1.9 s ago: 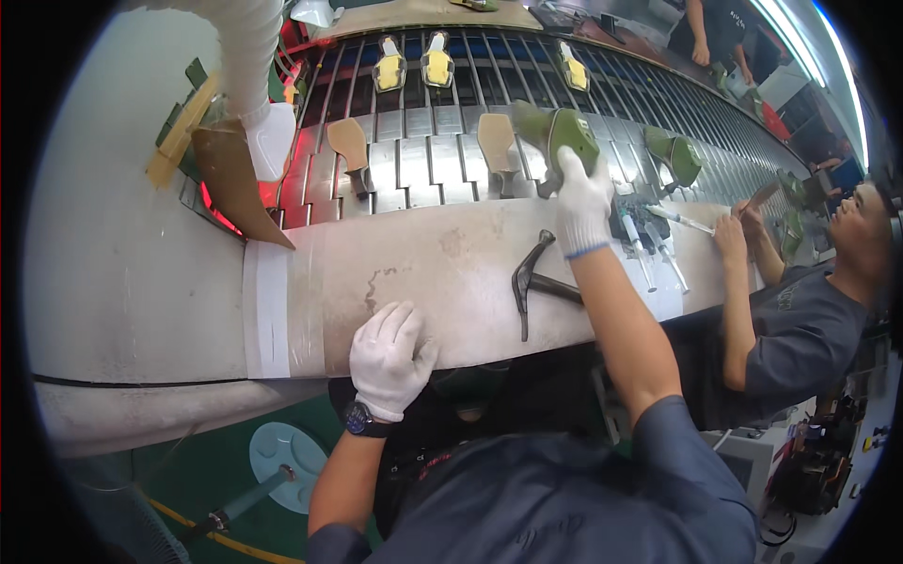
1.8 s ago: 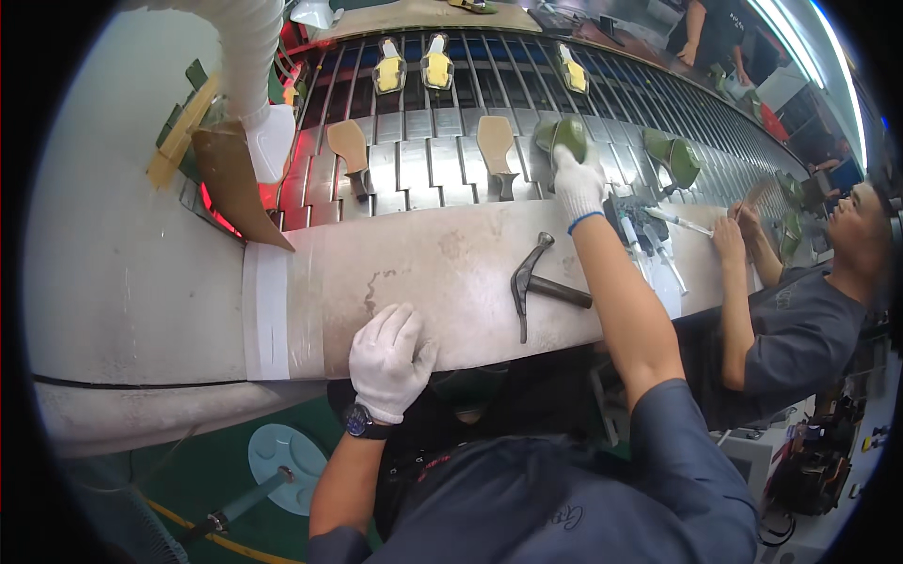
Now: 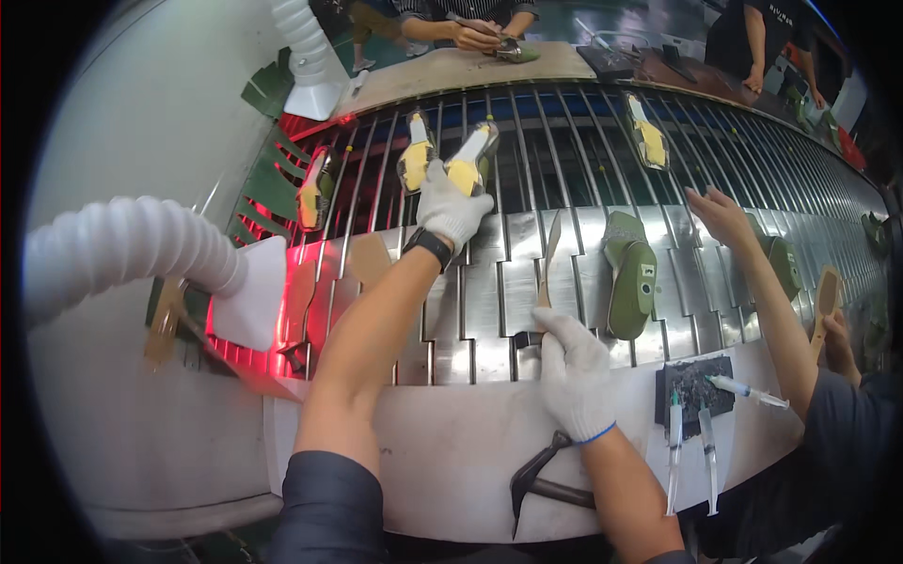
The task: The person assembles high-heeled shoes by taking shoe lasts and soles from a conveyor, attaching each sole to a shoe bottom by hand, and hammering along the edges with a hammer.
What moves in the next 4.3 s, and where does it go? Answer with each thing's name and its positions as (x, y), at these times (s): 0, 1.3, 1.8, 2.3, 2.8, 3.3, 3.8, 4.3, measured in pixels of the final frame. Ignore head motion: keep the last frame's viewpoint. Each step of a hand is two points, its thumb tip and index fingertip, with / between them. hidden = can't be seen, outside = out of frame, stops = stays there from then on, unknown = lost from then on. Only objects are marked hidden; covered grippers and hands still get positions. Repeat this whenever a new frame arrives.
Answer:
green and silver shoe on last: (470, 159) (272, 551) (280, 561) outside outside outside outside outside
tan sole with heel: (546, 279) (474, 446) (480, 463) outside outside outside stops
left hand: (484, 197)/(436, 161) (255, 460)/(268, 424) (268, 445)/(294, 420) (306, 507)/(323, 459) outside/(385, 535) outside/(386, 546) outside/(382, 554) outside/(378, 557)
right hand: (549, 334)/(539, 310) (491, 449)/(496, 464) (521, 499)/(528, 491) outside/(504, 557) outside outside outside outside

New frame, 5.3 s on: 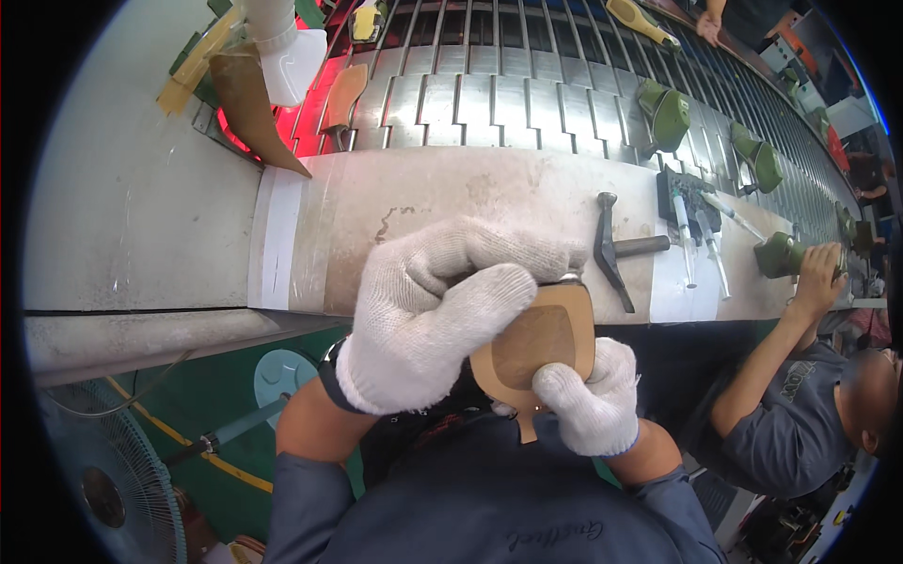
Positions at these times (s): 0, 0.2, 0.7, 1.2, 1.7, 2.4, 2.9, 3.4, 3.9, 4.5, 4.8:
green and silver shoe on last: (562, 281) (516, 239) (502, 259) (516, 223) (445, 310) (428, 288) (497, 294) (429, 288) (412, 280) (405, 278) (405, 278)
tan sole with heel: (533, 345) (538, 311) (572, 244) (544, 287) (475, 370) (369, 309) (461, 328) (453, 299) (432, 315) (423, 309) (423, 292)
left hand: (513, 263)/(553, 259) (508, 168)/(563, 214) (516, 138)/(557, 129) (488, 238)/(523, 187) (455, 300)/(429, 290) (398, 284)/(350, 222) (425, 222)/(469, 190) (413, 179)/(431, 180) (352, 189)/(443, 200) (347, 199)/(438, 205) (395, 177)/(434, 194)
right hand: (535, 366)/(505, 355) (540, 335)/(506, 330) (589, 236)/(544, 243) (574, 285)/(526, 302) (464, 391)/(482, 391) (428, 356)/(447, 359) (479, 332)/(498, 205) (492, 327)/(504, 285) (456, 290)/(419, 248) (434, 277)/(406, 236) (435, 240)/(403, 200)

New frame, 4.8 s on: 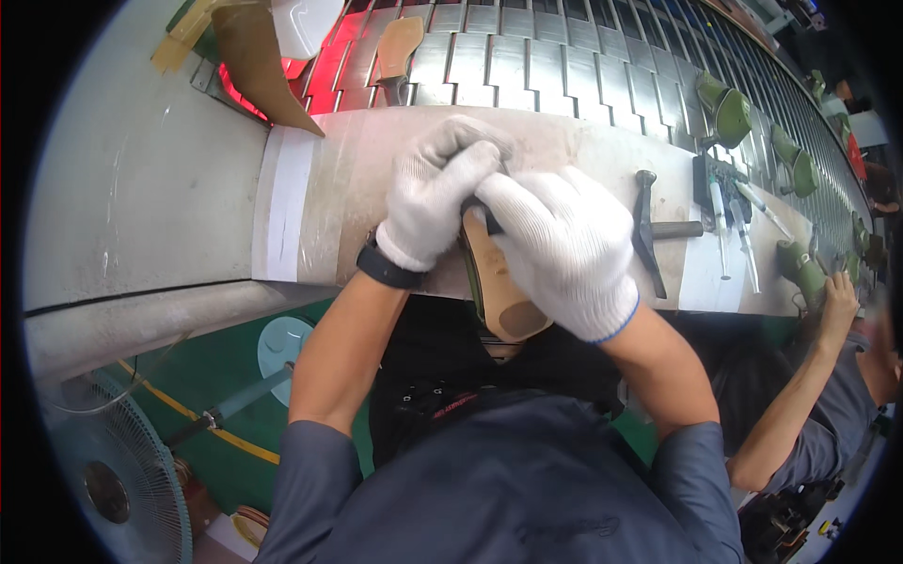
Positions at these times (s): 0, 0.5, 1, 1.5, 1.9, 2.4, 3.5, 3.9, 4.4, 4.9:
green and silver shoe on last: (477, 261) (485, 266) (506, 251) (514, 250) (517, 247) (505, 243) (511, 230) (504, 239) (536, 221) (549, 211)
tan sole with heel: (498, 279) (510, 268) (537, 251) (545, 257) (548, 249) (532, 237) (501, 268) (495, 287) (544, 253) (582, 216)
left hand: (471, 140)/(507, 163) (486, 127)/(511, 133) (526, 120)/(539, 128) (534, 116)/(543, 127) (535, 114)/(547, 127) (504, 171)/(488, 126) (504, 291)/(481, 226) (515, 299)/(487, 240) (524, 309)/(501, 207) (552, 250)/(539, 176)
right hand: (512, 218)/(485, 171) (514, 206)/(500, 150) (530, 199)/(547, 185) (508, 196)/(525, 179) (532, 212)/(542, 165) (528, 214)/(532, 171) (521, 272)/(527, 188) (517, 287)/(524, 204) (633, 195)/(642, 159) (644, 242)/(632, 210)

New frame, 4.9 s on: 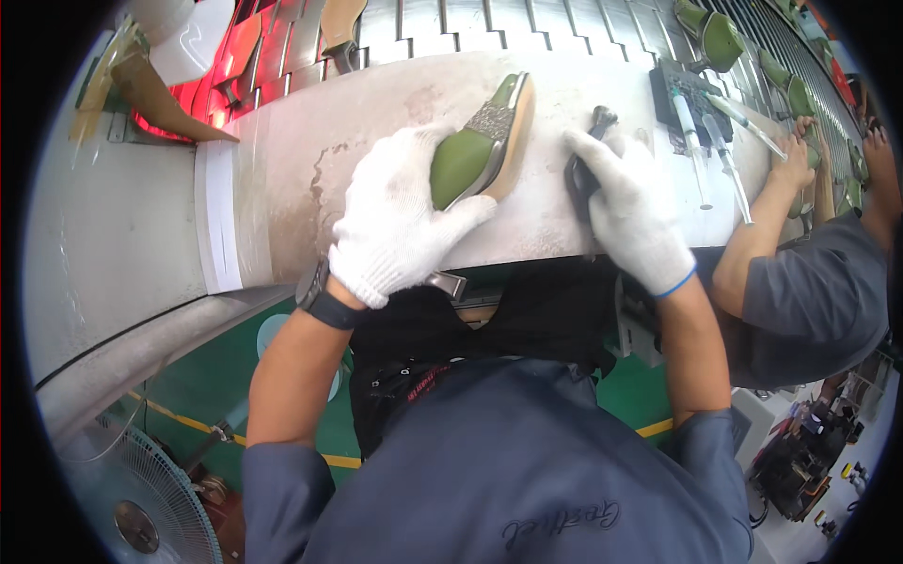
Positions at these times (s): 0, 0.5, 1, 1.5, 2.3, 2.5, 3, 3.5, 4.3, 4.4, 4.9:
green and silver shoe on last: (470, 159) (485, 157) (493, 158) (496, 152) (470, 166) (474, 165) (472, 168) (491, 149) (472, 128) (398, 85) (498, 167)
tan sole with heel: (511, 158) (513, 159) (513, 153) (518, 123) (489, 198) (487, 199) (483, 209) (516, 141) (497, 116) (444, 62) (534, 173)
black cobbler's hammer: (586, 172) (640, 139) (600, 77) (587, 189) (521, 284) (520, 287) (515, 293) (629, 181) (596, 83) (602, 104) (737, 349)
left hand: (481, 203)/(451, 123) (493, 200)/(485, 90) (492, 199)/(494, 87) (496, 194)/(492, 89) (455, 186)/(459, 124) (460, 183)/(462, 121) (459, 178)/(463, 122) (520, 169)/(489, 95) (503, 160)/(462, 68) (475, 121)/outside (558, 190)/(550, 51)
right hand: (599, 176)/(576, 141) (582, 128)/(555, 107) (550, 79)/(539, 62) (535, 187)/(529, 146) (478, 263)/(476, 229) (474, 265)/(472, 229) (469, 277)/(465, 242) (568, 168)/(572, 130) (565, 61)/(551, 63) (578, 79)/(564, 80) (660, 408)/(699, 276)

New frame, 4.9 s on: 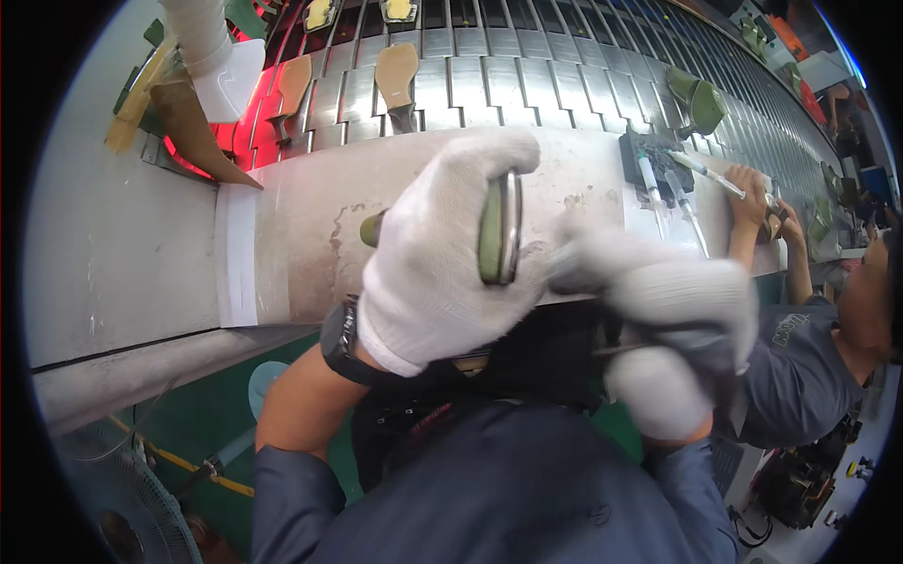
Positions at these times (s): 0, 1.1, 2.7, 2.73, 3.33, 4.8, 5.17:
green and silver shoe on last: (494, 228) (405, 242) (405, 233) (404, 233) (410, 243) (433, 262) (441, 255)
tan sole with heel: (519, 233) (442, 253) (444, 235) (440, 232) (447, 245) (463, 260) (473, 248)
black cobbler's hammer: (663, 327) (539, 317) (528, 297) (521, 297) (508, 245) (470, 166) (477, 158)
left hand: (537, 245)/(530, 144) (475, 296)/(440, 259) (460, 290)/(457, 263) (460, 289)/(454, 264) (464, 300)/(456, 280) (446, 291)/(406, 192) (441, 281)/(406, 178)
right hand: (613, 372)/(625, 283) (505, 309)/(496, 293) (508, 322)/(493, 283) (507, 324)/(493, 287) (493, 278)/(486, 255) (475, 130)/(463, 155) (457, 114)/(453, 136)

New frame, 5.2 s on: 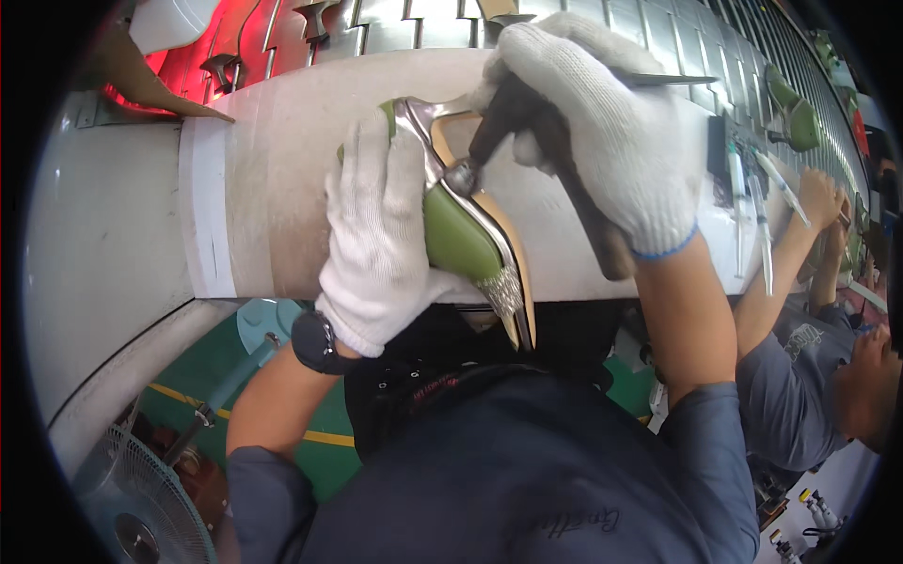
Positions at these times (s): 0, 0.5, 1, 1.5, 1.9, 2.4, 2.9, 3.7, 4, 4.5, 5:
green and silver shoe on last: (454, 226) (480, 241) (488, 243) (451, 225) outside (679, 13) stops
tan sole with heel: (499, 226) (524, 256) (533, 293) (574, 229) (669, 44) hidden hidden hidden hidden hidden hidden
black cobbler's hammer: (536, 120) (650, 285) (650, 343) (674, 208) stops
tan sole with heel: (499, 11) (499, 11) (499, 11) (499, 11) (499, 11) outside (590, 17) (614, 4) (676, 29) (569, 100) (548, 100)
green and silver shoe on last: hidden hidden hidden outside outside outside outside outside (360, 24) (323, 142) (321, 161)
left hand: (451, 249)/(414, 127) (489, 269)/(523, 197) (490, 264)/(536, 195) (366, 191)/(485, 140) (513, 272)/(518, 217) (515, 269)/(512, 224) (514, 111)/(494, 48) outside (372, 107)/(291, 10) (310, 209)/(220, 201) (311, 223)/(222, 215)
right hand: (509, 40)/(494, 70) (711, 253)/(679, 230) (650, 283)/(613, 266) (539, 331)/(628, 282) (694, 3)/(690, 2) (563, 17)/outside (611, 67)/(615, 53) (619, 71)/(623, 40) (645, 62)/(672, 36) (493, 193)/(502, 142) (502, 126)/(488, 165)

